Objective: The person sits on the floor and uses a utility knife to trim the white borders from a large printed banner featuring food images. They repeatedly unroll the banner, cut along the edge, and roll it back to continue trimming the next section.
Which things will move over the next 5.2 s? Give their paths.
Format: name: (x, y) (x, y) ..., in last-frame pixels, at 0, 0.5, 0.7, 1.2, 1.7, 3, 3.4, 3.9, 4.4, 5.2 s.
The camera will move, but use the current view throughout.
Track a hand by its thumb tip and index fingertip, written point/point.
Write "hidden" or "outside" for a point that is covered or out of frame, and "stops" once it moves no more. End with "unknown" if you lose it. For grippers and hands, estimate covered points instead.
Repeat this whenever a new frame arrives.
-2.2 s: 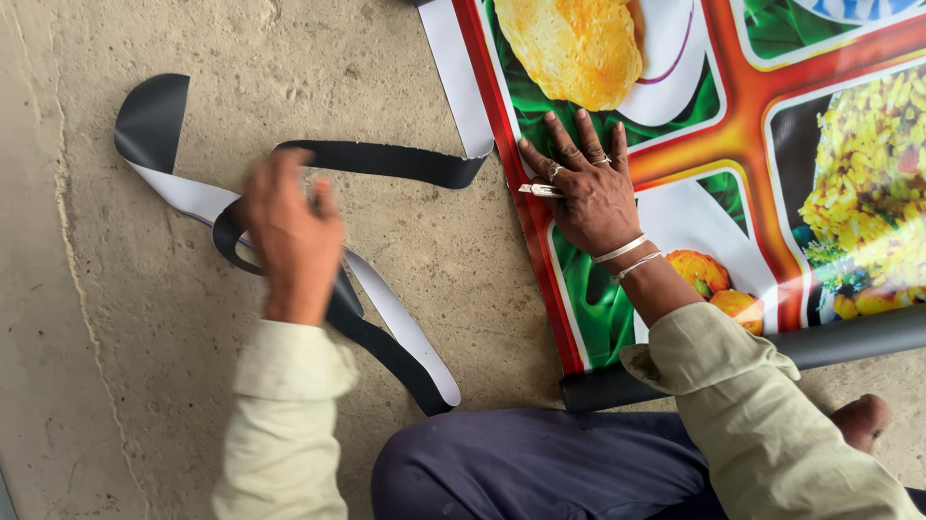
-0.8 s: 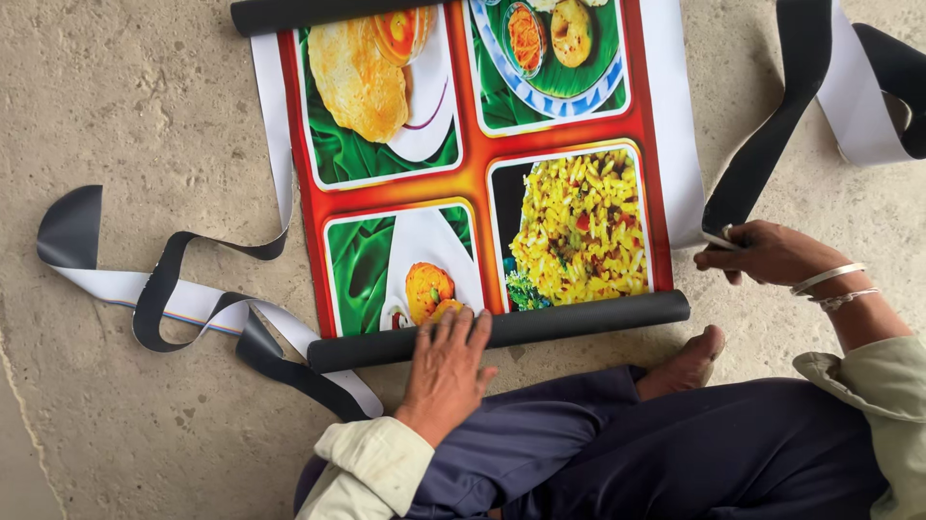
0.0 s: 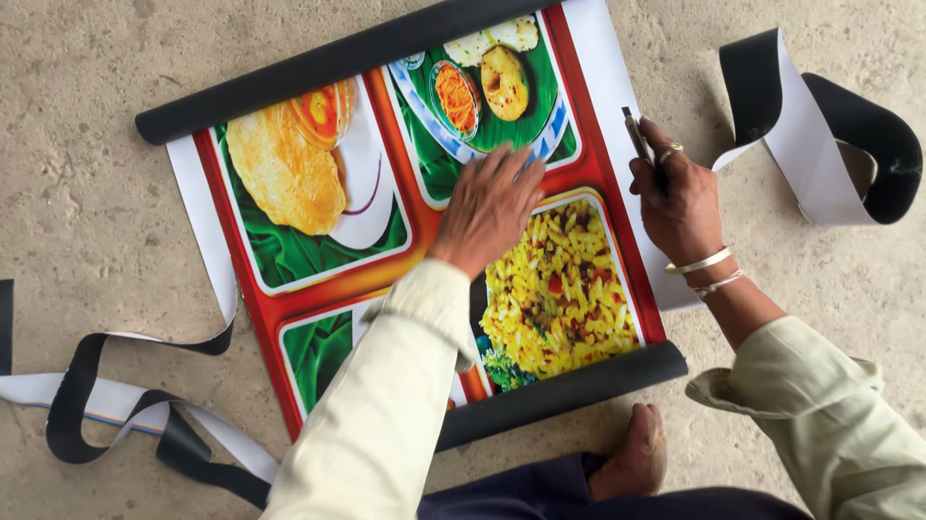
utility knife: (639, 142) (607, 106) (603, 108) (602, 105) (604, 110) (610, 125) (613, 140) (618, 156) (623, 177) (629, 197)
left hand: (540, 194)/(538, 162) (567, 118)/(570, 65) (568, 116)/(570, 63) (570, 114)/(579, 69) (573, 115)/(577, 66) (594, 139)/(583, 71) (593, 139)/(582, 71) (593, 137)/(581, 69) (594, 136)/(582, 69) (606, 163)/(611, 119)
right hand: (639, 162)/(642, 122) (612, 122)/(602, 93) (610, 122)/(598, 93) (608, 116)/(599, 97) (612, 119)/(600, 104) (614, 137)/(607, 119) (617, 154)/(610, 133) (618, 168)/(612, 148) (622, 192)/(617, 172) (629, 210)/(622, 188)

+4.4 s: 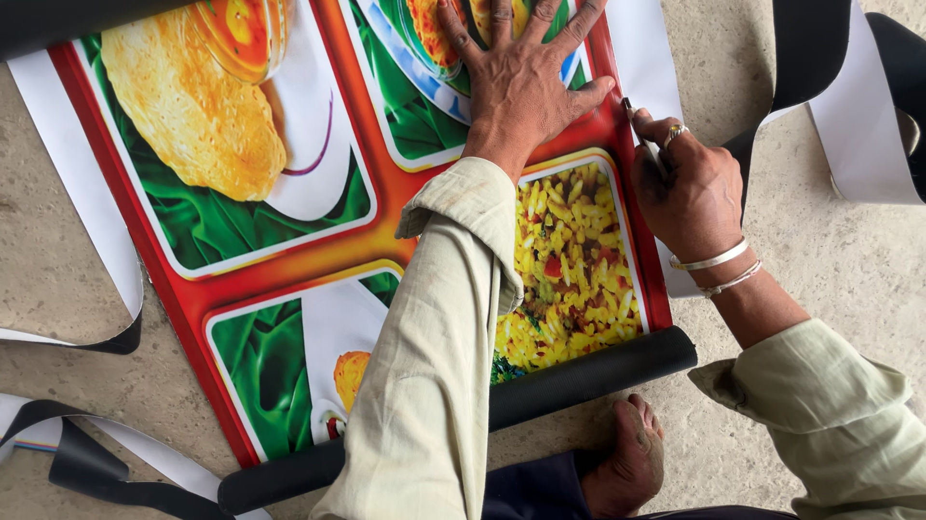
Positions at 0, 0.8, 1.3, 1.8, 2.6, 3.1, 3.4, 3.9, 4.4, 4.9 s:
utility knife: (644, 136) (649, 161) (655, 193) (665, 232) (671, 263) (678, 295) (681, 313) (694, 344) (771, 298) (761, 218)
wide black-and-white border strip: (849, 101) (849, 101) (849, 101) (849, 101) (849, 101) (849, 101) (849, 101) (849, 101) (849, 101) (844, 121)
left hand: (606, 81)/outside (619, 117)/(631, 59) (622, 121)/(631, 58) (621, 120)/(630, 59) (647, 176)/(632, 74) (647, 174)/(634, 73) (645, 173)/(633, 73) (646, 174)/(634, 73) (626, 189)/(594, 119) (613, 199)/(586, 131)
right hand: (641, 155)/(637, 130) (647, 177)/(641, 150) (652, 207)/(648, 182) (661, 245)/(656, 220) (669, 279)/(662, 249) (675, 309)/(670, 281) (676, 322)/(671, 291) (686, 354)/(678, 317) (735, 300)/(750, 282) (722, 228)/(750, 234)

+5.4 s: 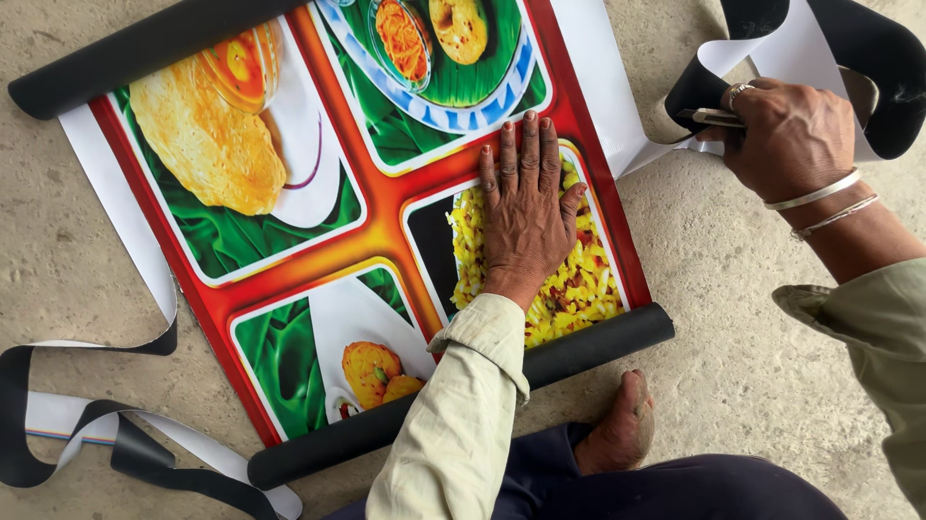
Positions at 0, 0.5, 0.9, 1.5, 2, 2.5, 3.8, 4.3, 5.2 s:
utility knife: (716, 117) (717, 99) (697, 149) (614, 145) (619, 163) (627, 190) (687, 84) (683, 54) (599, 93)
wide black-and-white border strip: (793, 51) (783, 40) (791, 83) (791, 83) (791, 83) (791, 83) (802, 52) (805, 42) (771, 78)
left hand: (581, 184)/(546, 123) (582, 182)/(546, 121) (575, 169)/(557, 116) (564, 150)/(573, 93) (563, 151)/(578, 94) (561, 150)/(578, 93) (585, 156)/(546, 81) unknown
right hand: (698, 135)/(739, 126) (700, 119)/(740, 112) (686, 174)/(695, 117) (612, 151)/(602, 124) (614, 169)/(606, 147) (622, 202)/(614, 179) (661, 101)/(696, 102) (664, 77)/(702, 74) (595, 101)/(588, 79)

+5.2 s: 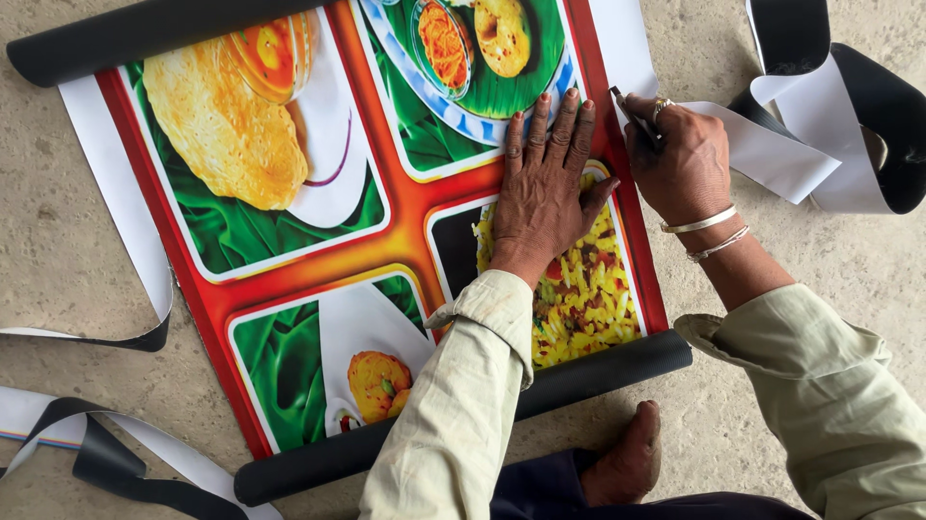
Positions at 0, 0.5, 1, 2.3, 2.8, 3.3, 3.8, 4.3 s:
printed food banner: (407, 220) (407, 220) (407, 220) (407, 220) (411, 221) (390, 191) (368, 122) (408, 169)
utility knife: (637, 120) (635, 119) (648, 159) (735, 16) (720, 318) (707, 283) (597, 195) (622, 252)
wide black-and-white border strip: (810, 123) (810, 123) (810, 123) (836, 111) (743, 156) stops
left hand: (618, 182)/(584, 102) (606, 152)/(603, 82) (603, 154)/(603, 83) (613, 153)/(593, 82) (445, 450)/(419, 390) (410, 394)/(382, 339) (354, 294)/(300, 224) (351, 348)/(355, 320)
right hand: (632, 127)/(627, 105) (636, 132)/(626, 110) (648, 169)/(634, 145) (698, 27)/(724, 21) (704, 342)/(709, 312) (660, 313)/(682, 268) (577, 221)/(582, 173) (623, 263)/(616, 237)

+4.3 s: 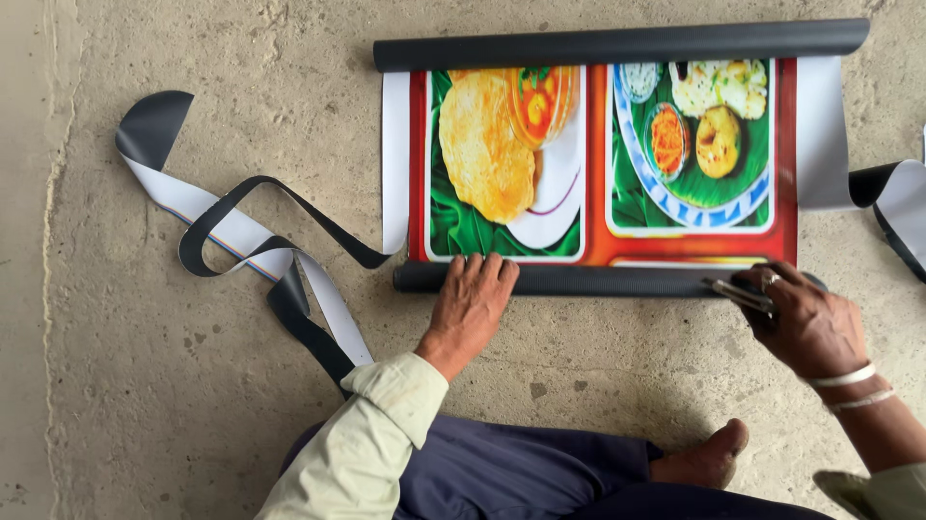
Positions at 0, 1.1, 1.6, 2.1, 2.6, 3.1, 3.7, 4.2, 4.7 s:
printed food banner: (598, 166) (606, 170) (601, 169) (652, 177) (669, 169) stops
utility knife: (742, 296) hidden (744, 376) (798, 388) (692, 273) (504, 241) (505, 212) (487, 101) (486, 100)
left hand: (489, 289)/(503, 267) (546, 341)/(550, 295) (436, 280)/(404, 229) (458, 308)/(462, 286) (491, 255)/(481, 263) (469, 218)/(477, 225) (434, 166)/(439, 166) (470, 104)/(469, 62) (478, 103)/(474, 63)

